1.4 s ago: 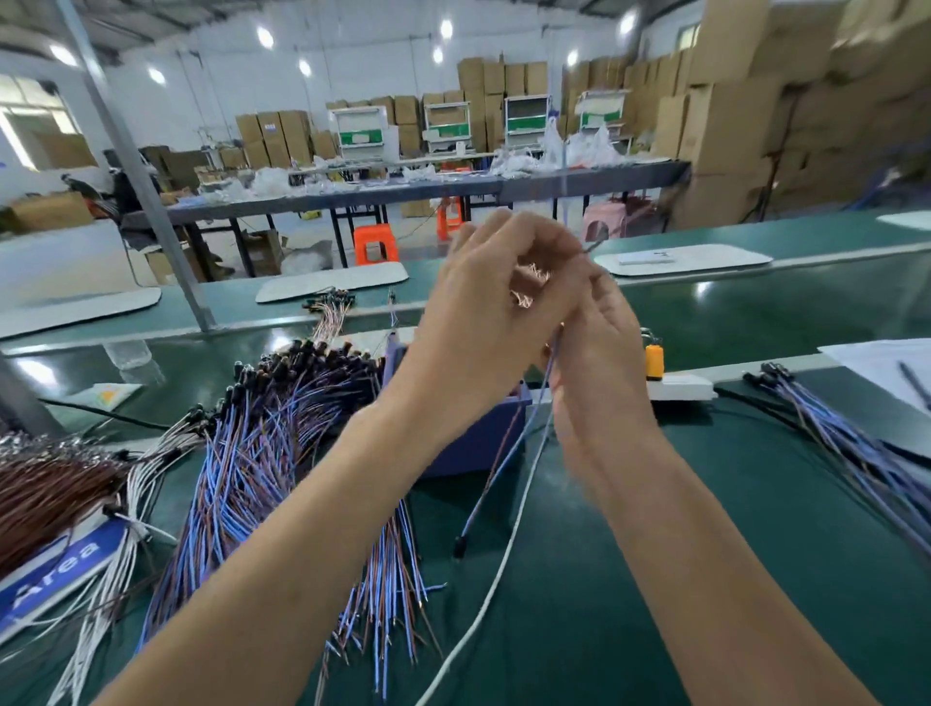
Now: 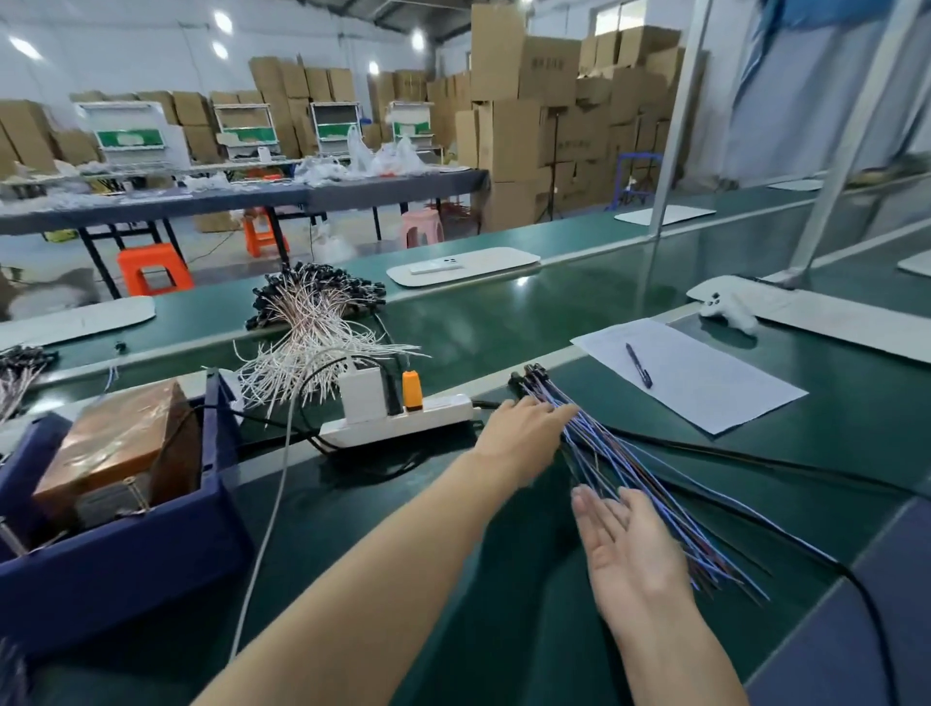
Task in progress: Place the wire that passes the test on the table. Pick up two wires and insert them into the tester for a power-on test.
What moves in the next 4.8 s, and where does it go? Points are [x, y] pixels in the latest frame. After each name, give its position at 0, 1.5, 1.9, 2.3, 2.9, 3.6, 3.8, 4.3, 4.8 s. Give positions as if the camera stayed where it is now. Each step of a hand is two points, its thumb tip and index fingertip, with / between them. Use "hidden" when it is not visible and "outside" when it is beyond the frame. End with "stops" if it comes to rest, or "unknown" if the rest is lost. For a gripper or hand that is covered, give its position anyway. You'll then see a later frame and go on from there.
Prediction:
blue and brown wire pair with black lamp: hidden hidden outside [144, 500] [200, 578] [104, 621] [173, 658] [229, 651] [251, 647]
left hand: [543, 424]/[572, 398] outside unknown
right hand: [615, 486]/[600, 486] [68, 609]/[27, 686] [72, 542]/outside [147, 368]/[72, 376] [221, 496]/[202, 478] [155, 460]/[143, 407] [234, 489]/[219, 448] [267, 517]/[236, 505] [280, 520]/[258, 505]

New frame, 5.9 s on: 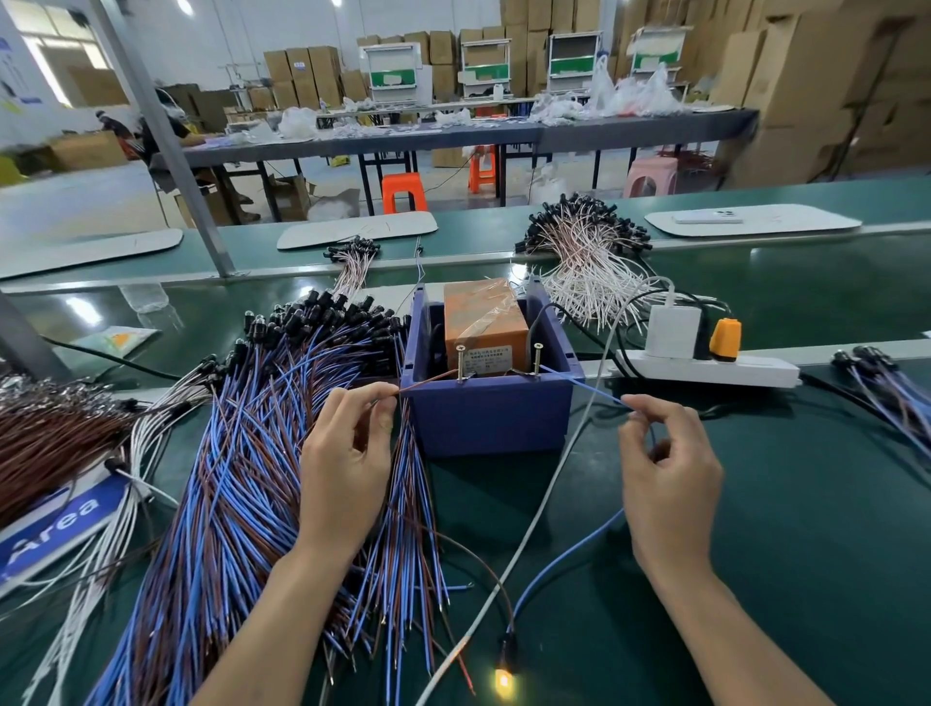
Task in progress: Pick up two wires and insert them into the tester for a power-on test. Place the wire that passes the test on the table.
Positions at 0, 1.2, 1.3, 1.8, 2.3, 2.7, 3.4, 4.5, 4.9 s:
blue and brown wire pair with black lamp: [617, 517] [618, 518] [621, 511] [623, 438] [920, 326] outside hidden hidden hidden
left hand: [390, 404]/[397, 391] [392, 403]/[398, 389] [381, 399]/[386, 390] [540, 237]/[540, 237] [886, 348]/[875, 291] [898, 397]/[897, 410] [880, 420]/[916, 407] [288, 394]/[309, 379] [246, 358]/[240, 375]
right hand: [632, 420]/[623, 402] [636, 418]/[628, 399] [646, 415]/[637, 395] [661, 309]/[660, 279] outside outside outside [519, 458]/[494, 458] [541, 449]/[516, 449]

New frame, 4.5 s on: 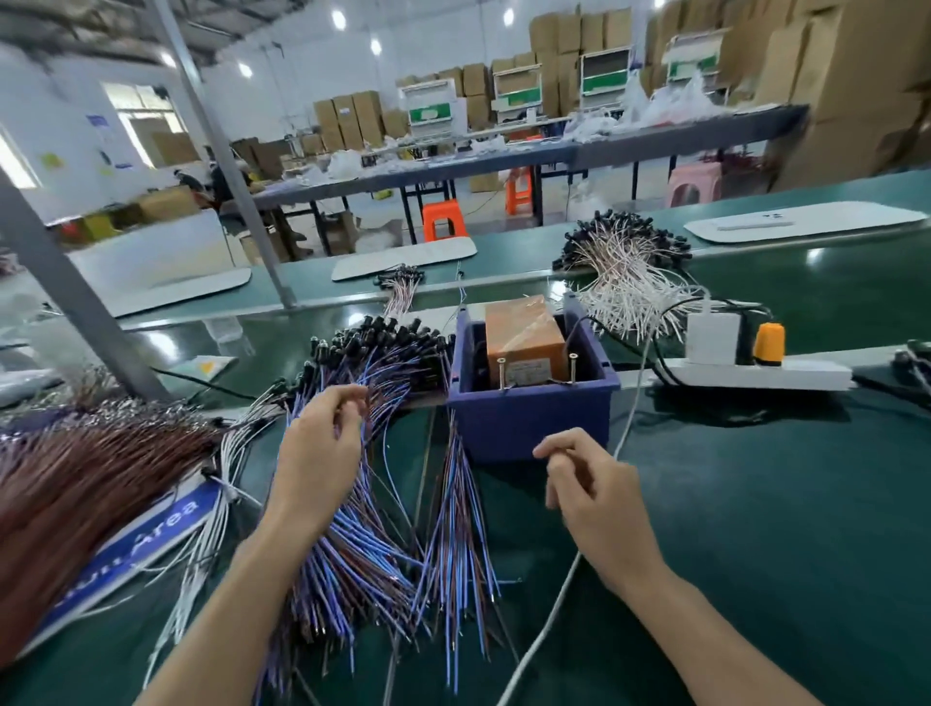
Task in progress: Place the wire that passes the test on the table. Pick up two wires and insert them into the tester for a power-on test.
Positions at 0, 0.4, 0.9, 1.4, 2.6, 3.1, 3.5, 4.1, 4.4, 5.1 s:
blue and brown wire pair with black lamp: hidden hidden hidden [296, 274] [568, 452] [584, 580] [583, 594] [588, 597] [571, 586] [558, 572]
left hand: [351, 405]/[368, 393] [314, 376]/[308, 392] [309, 382]/[305, 403] [236, 168]/[249, 175] [448, 436]/[464, 446] [483, 498]/[486, 501] [521, 494]/[525, 491] [566, 455]/[587, 454] [526, 435]/[542, 445] [413, 401]/[419, 379]
right hand: [558, 458]/[534, 459] [580, 452]/[555, 451] [584, 447]/[560, 447] [589, 450]/[565, 449] [680, 390]/[649, 372] [629, 418]/[594, 423] [595, 449]/[568, 458] [586, 452]/[557, 421] [589, 440]/[569, 409] [634, 419]/[627, 407]

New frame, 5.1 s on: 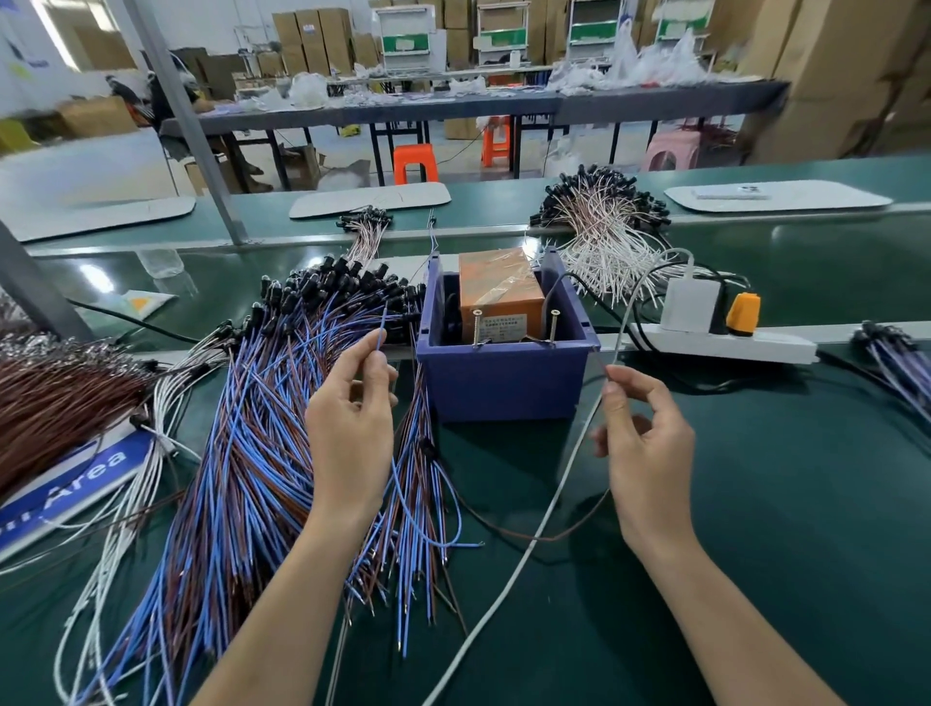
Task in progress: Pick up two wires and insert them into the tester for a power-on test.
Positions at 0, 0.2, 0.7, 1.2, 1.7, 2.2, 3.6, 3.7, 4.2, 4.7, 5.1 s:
blue and brown wire pair with black lamp: [524, 537] [531, 539] [535, 550] [537, 540] [534, 539] [536, 541] [545, 545] [562, 534] [805, 266] outside outside
left hand: [377, 353]/[384, 329] [384, 354]/[379, 339] [439, 370]/[442, 375] [436, 371]/[441, 376] [439, 372]/[446, 378] [442, 372]/[450, 377] [500, 345]/[505, 352] [573, 332]/[578, 336] [840, 277]/[815, 273] [926, 337]/[861, 355] [909, 317]/[929, 317]
right hand: [612, 384]/[607, 371] [611, 383]/[606, 366] [583, 382]/[581, 361] [589, 384]/[588, 366] [588, 381]/[587, 359] [585, 382]/[583, 360] [582, 385]/[579, 367] [591, 373]/[572, 354] outside outside outside

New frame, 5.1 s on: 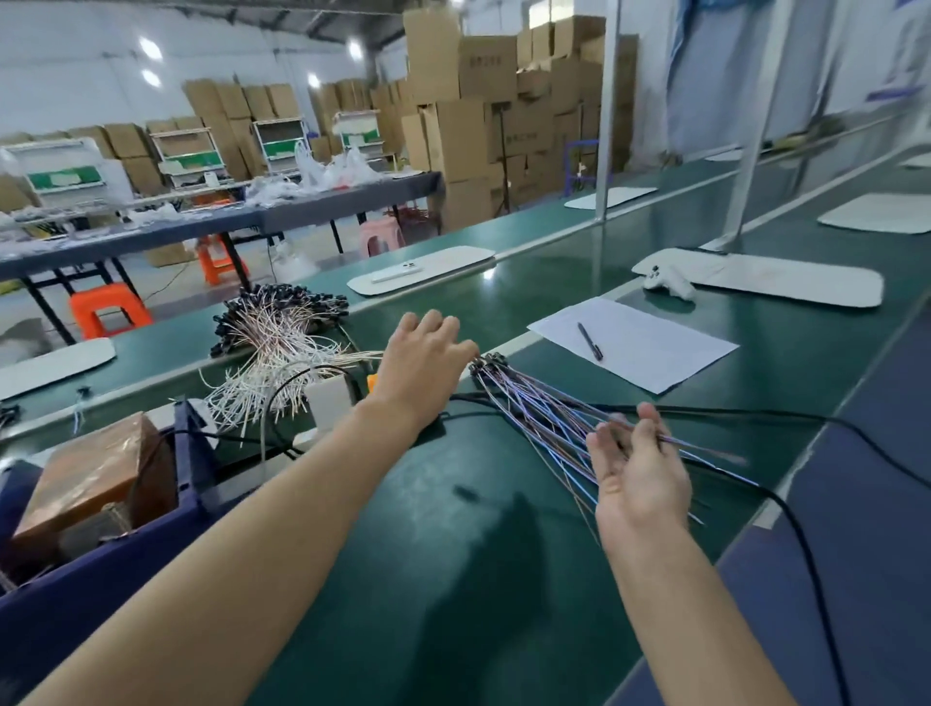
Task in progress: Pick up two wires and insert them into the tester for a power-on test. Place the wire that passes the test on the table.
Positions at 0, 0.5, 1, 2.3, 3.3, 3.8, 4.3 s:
left hand: [449, 363]/[461, 358] [487, 394]/[497, 362] [296, 424]/[320, 370] outside outside outside outside
right hand: [637, 421]/[630, 404] [578, 448]/[574, 445] [305, 480]/[254, 473] [119, 641]/[44, 682] [120, 649]/[43, 696] [88, 673]/outside outside

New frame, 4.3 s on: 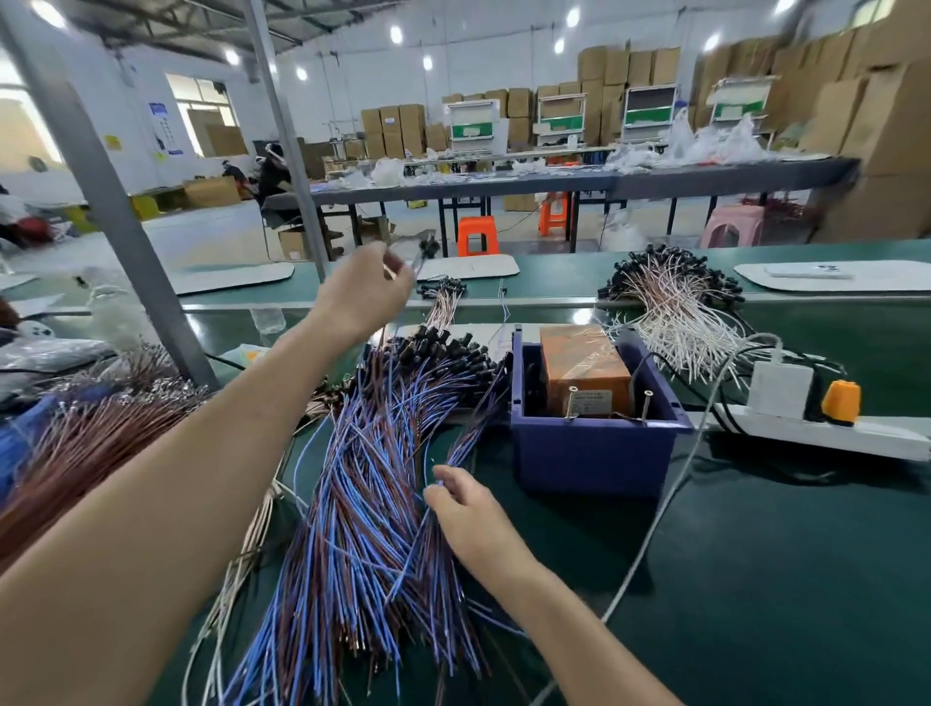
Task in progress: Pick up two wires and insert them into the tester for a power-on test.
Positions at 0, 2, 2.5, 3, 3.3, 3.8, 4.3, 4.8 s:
blue and brown wire pair with black lamp: [364, 371] hidden [640, 507] [612, 648] [625, 645] [633, 647] [624, 648] [611, 632]

